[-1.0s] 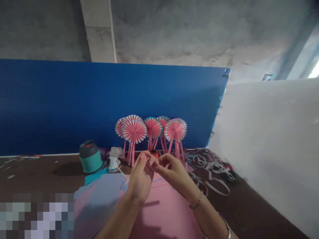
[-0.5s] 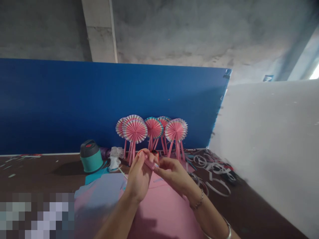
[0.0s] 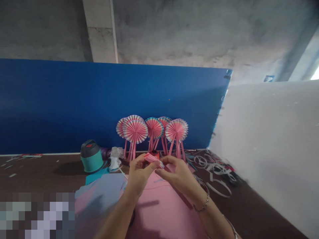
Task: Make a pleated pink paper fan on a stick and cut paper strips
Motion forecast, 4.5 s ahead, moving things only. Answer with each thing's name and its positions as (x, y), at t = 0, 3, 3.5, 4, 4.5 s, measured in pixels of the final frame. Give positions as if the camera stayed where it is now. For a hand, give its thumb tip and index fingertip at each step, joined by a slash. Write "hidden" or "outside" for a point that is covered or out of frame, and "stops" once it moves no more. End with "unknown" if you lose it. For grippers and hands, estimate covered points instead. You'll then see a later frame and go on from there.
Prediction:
pleated pink paper fan with handles: (153, 160) (166, 147) (165, 156) (164, 156) (164, 162)
left hand: (160, 160)/(158, 162) (127, 145)/(118, 142) (157, 162)/(156, 161) (153, 160)/(155, 162) (155, 162)/(158, 162)
right hand: (156, 167)/(157, 166) (187, 150)/(182, 150) (183, 151)/(178, 152) (180, 154)/(177, 142) (169, 163)/(169, 163)

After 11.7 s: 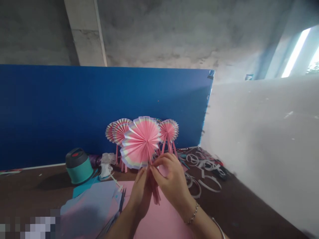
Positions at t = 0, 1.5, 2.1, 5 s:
pleated pink paper fan with handles: (145, 143) (154, 166) (162, 169) (153, 170)
left hand: (152, 166)/(155, 174) (151, 187)/(153, 191) (156, 189)/(157, 193) unknown
right hand: (155, 165)/(154, 168) (155, 175)/(155, 182) (163, 172)/(166, 179) (154, 180)/(154, 186)

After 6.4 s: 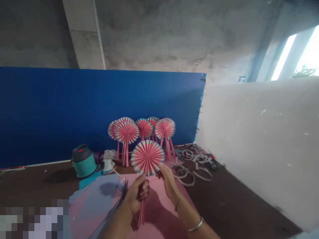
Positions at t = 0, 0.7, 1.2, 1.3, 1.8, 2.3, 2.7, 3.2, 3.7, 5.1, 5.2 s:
pleated pink paper fan with handles: (148, 159) (152, 161) (156, 170) (155, 170) (157, 173) (149, 164) (149, 163) (145, 161) (145, 161) (133, 159) (133, 159)
left hand: (147, 173)/(143, 184) (148, 175)/(143, 184) (147, 178)/(141, 186) (146, 177)/(139, 186) (151, 188)/(151, 191) (147, 180)/(145, 183) (148, 178)/(145, 182) (147, 176)/(145, 179) (149, 176)/(146, 177) (144, 172)/(146, 169) (145, 172)/(147, 169)
right hand: (158, 166)/(158, 173) (165, 161)/(162, 158) (168, 164)/(169, 164) (167, 164)/(169, 164) (166, 160)/(166, 163) (169, 156)/(164, 158) (167, 157)/(163, 160) (153, 170)/(154, 172) (153, 170)/(153, 173) (144, 182)/(145, 182) (145, 182)/(145, 181)

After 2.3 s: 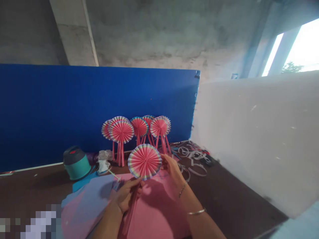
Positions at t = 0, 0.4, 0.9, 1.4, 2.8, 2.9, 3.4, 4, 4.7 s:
pleated pink paper fan with handles: (145, 163) (144, 162) (140, 160) (141, 160) (128, 158) stops
left hand: (142, 179)/(141, 182) (143, 177)/(140, 182) (142, 175)/(141, 178) (145, 175)/(142, 176) (139, 171)/(142, 168) (140, 171)/(143, 167) (139, 170)/(141, 169) (140, 169)/(143, 172) (140, 172)/(140, 173)
right hand: (164, 154)/(160, 156) (162, 155)/(158, 158) (149, 169)/(149, 171) (148, 169)/(149, 171) (140, 181)/(141, 181) (141, 181)/(141, 180) (141, 177)/(139, 175) (141, 180)/(139, 179) (141, 177)/(138, 184)

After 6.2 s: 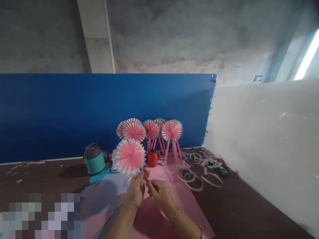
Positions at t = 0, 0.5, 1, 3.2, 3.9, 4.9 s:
pleated pink paper fan with handles: (131, 157) (132, 157) (96, 161) (162, 158) (172, 131) (171, 134)
left hand: (147, 170)/(147, 172) (145, 169)/(145, 173) (114, 165)/(115, 164) unknown
right hand: (147, 181)/(146, 193) (149, 182)/(146, 186) (153, 188)/(148, 185) (162, 172)/(160, 176) (174, 141)/(173, 143) (174, 147)/(173, 147)

